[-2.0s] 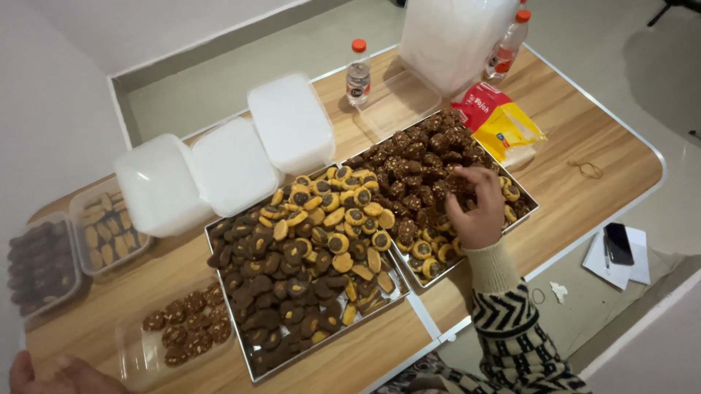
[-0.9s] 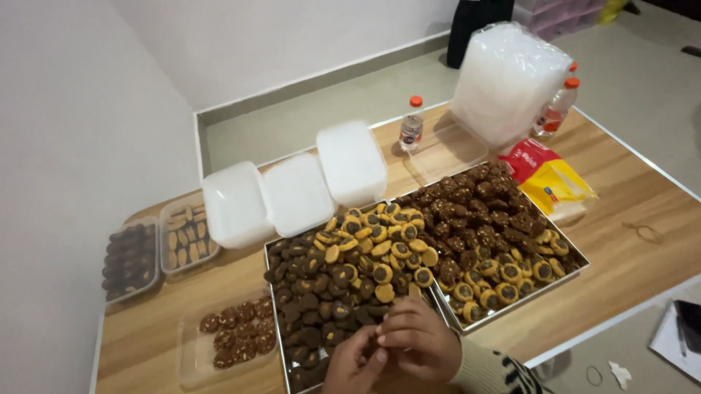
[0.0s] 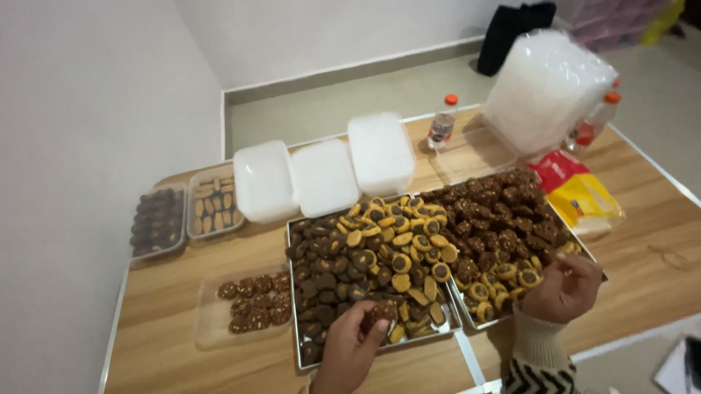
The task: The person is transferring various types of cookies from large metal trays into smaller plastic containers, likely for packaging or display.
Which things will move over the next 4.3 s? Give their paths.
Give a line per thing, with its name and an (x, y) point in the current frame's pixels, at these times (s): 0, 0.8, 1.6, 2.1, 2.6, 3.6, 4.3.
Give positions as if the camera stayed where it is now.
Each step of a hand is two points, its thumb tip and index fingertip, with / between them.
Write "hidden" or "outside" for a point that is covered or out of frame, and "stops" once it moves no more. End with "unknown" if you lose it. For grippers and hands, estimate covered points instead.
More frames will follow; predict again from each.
nut-topped chocolate cookie: (382, 313) (221, 330) hidden hidden hidden hidden hidden
left hand: (384, 317)/(384, 313) (234, 327)/(215, 310) (226, 312)/(217, 301) (222, 310)/(217, 301) (209, 306)/(211, 314) (223, 303)/(221, 313) (225, 300)/(222, 313)
right hand: (559, 263)/(560, 259) (542, 266)/(546, 260) (538, 260)/(536, 259) (535, 257)/(533, 260) (538, 260)/(531, 262) (537, 259)/(533, 262) (519, 241)/(518, 237)

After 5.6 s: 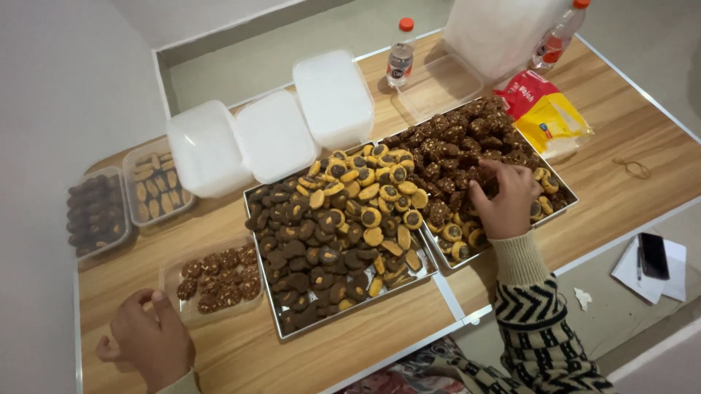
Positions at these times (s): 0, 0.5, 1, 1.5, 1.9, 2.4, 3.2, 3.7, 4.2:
nut-topped chocolate cookie: hidden hidden hidden (475, 189) (492, 184) (460, 195) (362, 261) (342, 270) (160, 299)
left hand: (157, 296)/(155, 297) (150, 295)/(145, 296) (150, 296)/(147, 298) (152, 297)/(143, 299) (147, 301)/(143, 302) (166, 296)/(162, 291) (355, 277)/(348, 264) (340, 279)/(330, 271) (161, 306)/(148, 305)
right hand: (472, 182)/(480, 165) (472, 182)/(480, 176) (473, 177)/(481, 169) (456, 188)/(471, 182) (477, 182)/(483, 175) (471, 201)/(465, 194) (374, 264)/(364, 252) (362, 273)/(355, 261) (415, 222)/(411, 218)

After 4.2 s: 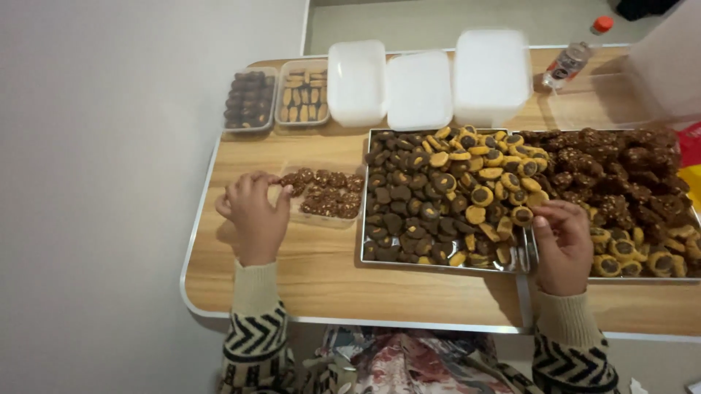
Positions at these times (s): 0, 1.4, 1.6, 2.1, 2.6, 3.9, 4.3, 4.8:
nut-topped chocolate cookie: (291, 184) (288, 204) (288, 205) (289, 205) (289, 206) (295, 208) stops
left hand: (287, 190)/(279, 185) (274, 203)/(281, 202) (285, 205)/(278, 201) (280, 200)/(286, 201) (280, 199)/(287, 200) (288, 181)/(281, 167) (293, 181)/(278, 167) (280, 173)/(264, 165)
right hand: (541, 215)/(537, 210) (550, 213)/(545, 212) (552, 213)/(547, 212) (551, 213)/(546, 212) (552, 213)/(547, 212) (625, 217)/(625, 212) (614, 181)/(618, 170) (571, 179)/(579, 161)

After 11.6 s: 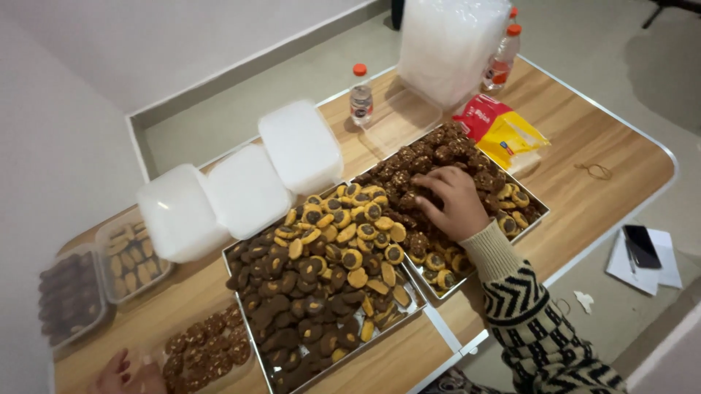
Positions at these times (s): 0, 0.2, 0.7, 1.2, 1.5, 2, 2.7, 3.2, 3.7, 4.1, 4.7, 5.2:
nut-topped chocolate cookie: hidden hidden hidden hidden hidden hidden (477, 165) (459, 160) (418, 192) hidden hidden hidden
left hand: (145, 361)/(123, 350) (158, 351)/(133, 343) (155, 351)/(131, 340) (163, 347)/(115, 342) (162, 349)/(120, 343) (154, 345)/(120, 344) (158, 341)/(126, 337) (150, 348)/(118, 343) (135, 353)/(104, 352) (135, 354)/(110, 351) (132, 360)/(105, 354) (123, 368)/(97, 361)
right hand: (416, 199)/(414, 180) (418, 196)/(416, 185) (416, 192)/(419, 167) (409, 202)/(406, 183) (414, 204)/(418, 188) (416, 192)/(430, 172) (466, 168)/(479, 150) (462, 158)/(461, 157) (419, 194)/(413, 187) (433, 187)/(419, 179) (436, 204)/(417, 187) (430, 211)/(418, 196)

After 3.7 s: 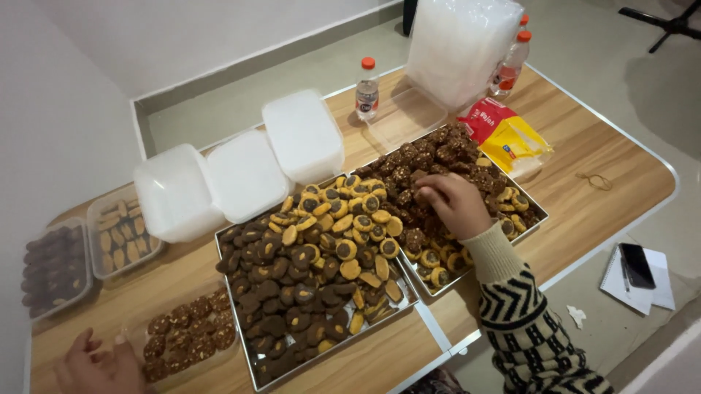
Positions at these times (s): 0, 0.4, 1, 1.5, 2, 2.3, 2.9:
nut-topped chocolate cookie: hidden hidden hidden (432, 202) (410, 207) (423, 198) (431, 192)
left hand: (120, 335)/(88, 331) (119, 335)/(94, 330) (115, 340)/(88, 333) (105, 348)/(79, 338) (108, 346)/(79, 340) (111, 349)/(78, 344) (126, 342)/(105, 342)
right hand: (423, 192)/(417, 185) (438, 186)/(424, 177) (439, 205)/(421, 186) (433, 210)/(421, 195) (419, 215)/(415, 195) (426, 204)/(432, 184) (431, 197)/(438, 181)

